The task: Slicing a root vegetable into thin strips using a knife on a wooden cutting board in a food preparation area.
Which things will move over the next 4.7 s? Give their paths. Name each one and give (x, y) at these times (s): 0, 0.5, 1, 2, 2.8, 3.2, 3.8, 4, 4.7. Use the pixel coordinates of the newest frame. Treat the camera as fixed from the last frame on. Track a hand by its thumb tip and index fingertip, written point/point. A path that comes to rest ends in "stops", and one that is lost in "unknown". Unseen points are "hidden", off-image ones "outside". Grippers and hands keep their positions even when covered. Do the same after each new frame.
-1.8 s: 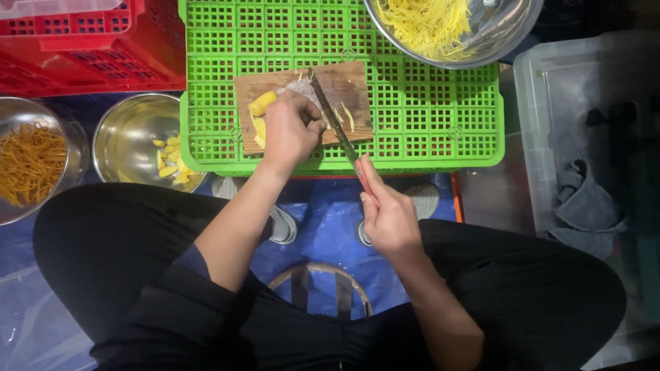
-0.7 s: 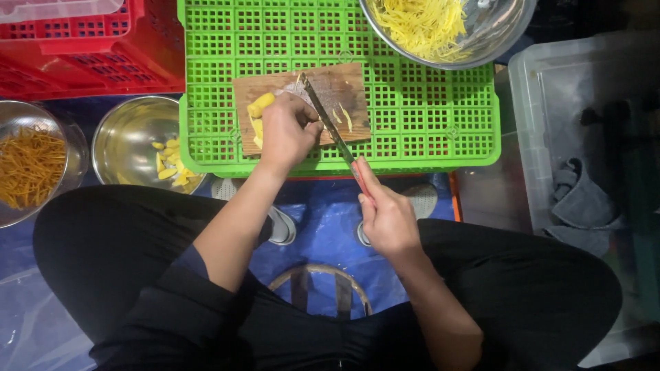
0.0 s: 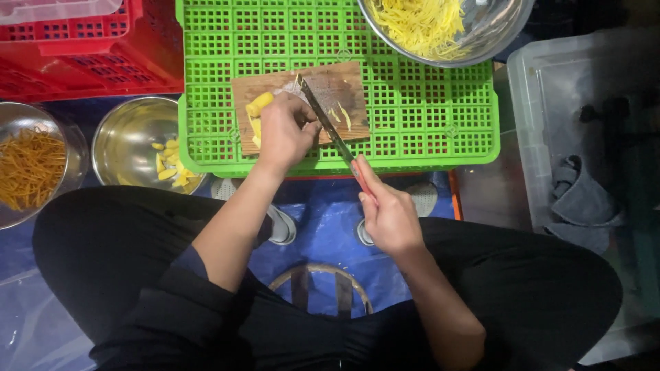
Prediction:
red-handled knife: (337, 142) (344, 141) (337, 139) (362, 159) (416, 44) (499, 2) (520, 18) (515, 24) (540, 14)
small bunch of thin ginger strips: hidden hidden hidden (350, 132) (402, 16) outside hidden hidden hidden
left hand: (317, 125)/(312, 121) (319, 126)/(313, 122) (283, 87)/(287, 78) (329, 144)/(338, 130) (364, 47)/(384, 5) (458, 24)/outside (501, 49)/(516, 7) (507, 52)/(520, 8) (439, 21)/outside
right hand: (362, 195)/(357, 154) (366, 194)/(364, 152) (363, 195)/(359, 156) (384, 201)/(375, 184) (442, 109)/(424, 76) (520, 69)/(504, 27) (542, 75)/(520, 37) (542, 77)/(516, 39) (566, 85)/(544, 45)

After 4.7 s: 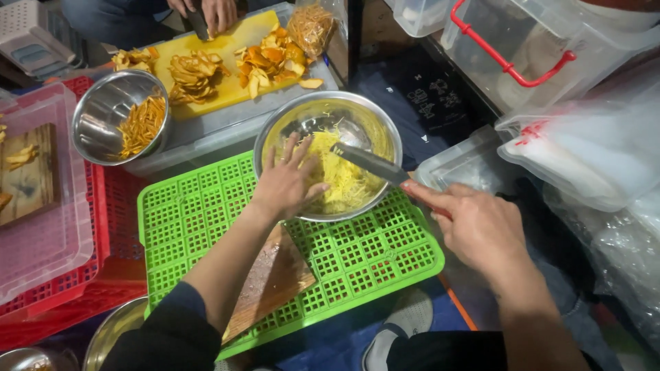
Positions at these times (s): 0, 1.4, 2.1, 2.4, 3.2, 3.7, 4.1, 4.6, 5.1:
red-handled knife: (390, 172) (388, 186) (342, 238) (273, 330) (290, 314) (344, 257) (401, 216) (408, 209) (400, 214)
peeled ginger chunk: (207, 325) (207, 325) (204, 309) (160, 322) hidden hidden hidden hidden hidden
left hand: (330, 186)/(317, 158) (285, 167)/(304, 160) (225, 304)/(225, 287) (196, 300)/(191, 288) (234, 298)/(240, 270) (263, 235)/(265, 196) (321, 192)/(338, 142) (316, 202)/(325, 154) (323, 201)/(340, 162)
right hand: (437, 216)/(406, 190) (435, 221)/(406, 193) (377, 277)/(358, 238) outside/(304, 330) (319, 346)/(311, 318) (375, 306)/(370, 269) (432, 262)/(428, 227) (437, 260)/(437, 224) (430, 265)/(427, 228)

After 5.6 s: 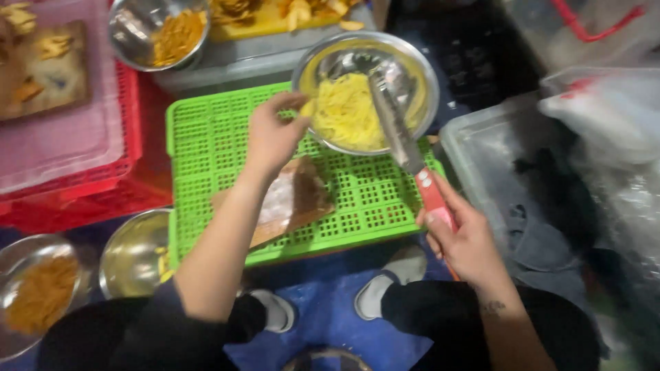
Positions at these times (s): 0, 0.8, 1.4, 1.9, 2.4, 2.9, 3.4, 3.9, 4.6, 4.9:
red-handled knife: (410, 161) (301, 234) (303, 233) (301, 233) (303, 233) (301, 233) (301, 233) (297, 224) stops
peeled ginger chunk: (307, 108) (283, 199) stops
left hand: (306, 120)/(307, 95) (289, 213)/(288, 205) (289, 211)/(287, 207) (288, 211)/(287, 206) (289, 211)/(287, 206) (288, 210)/(287, 205) (292, 212)/(286, 203) (291, 212)/(285, 203) stops
right hand: (427, 215)/(434, 171) (321, 283)/(316, 242) (328, 286)/(319, 247) (326, 287)/(317, 248) (326, 286)/(319, 247) (326, 286)/(317, 247) (323, 287)/(314, 247) (317, 276)/(308, 237) stops

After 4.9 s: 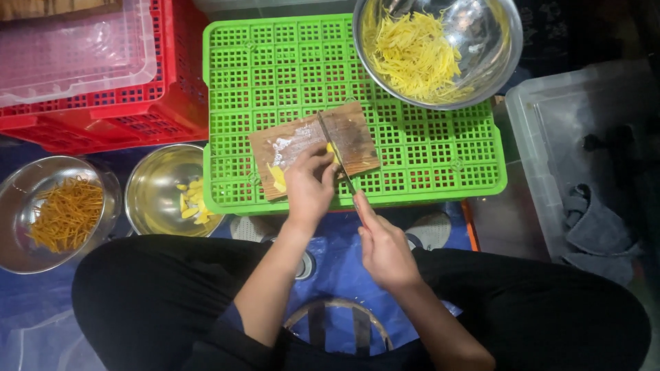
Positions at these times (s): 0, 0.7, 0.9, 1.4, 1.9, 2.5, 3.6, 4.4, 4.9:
red-handled knife: (345, 177) (346, 169) (345, 169) (350, 168) (339, 172) (354, 167) (347, 183) (343, 180) (342, 178)
peeled ginger chunk: (330, 149) (333, 154) (334, 153) (329, 138) (316, 143) (318, 156) (325, 148) stops
left hand: (336, 165)/(333, 157) (340, 169)/(333, 160) (341, 167)/(336, 158) (341, 156)/(330, 147) (328, 151)/(309, 150) (322, 163)/(306, 156) (330, 161)/(325, 155) stops
right hand: (361, 228)/(356, 188) (360, 221)/(350, 177) (361, 218)/(355, 173) (358, 216)/(364, 170) (343, 219)/(355, 174) (361, 210)/(364, 167) (361, 232)/(359, 188) (361, 236)/(359, 193) (362, 237)/(359, 194)

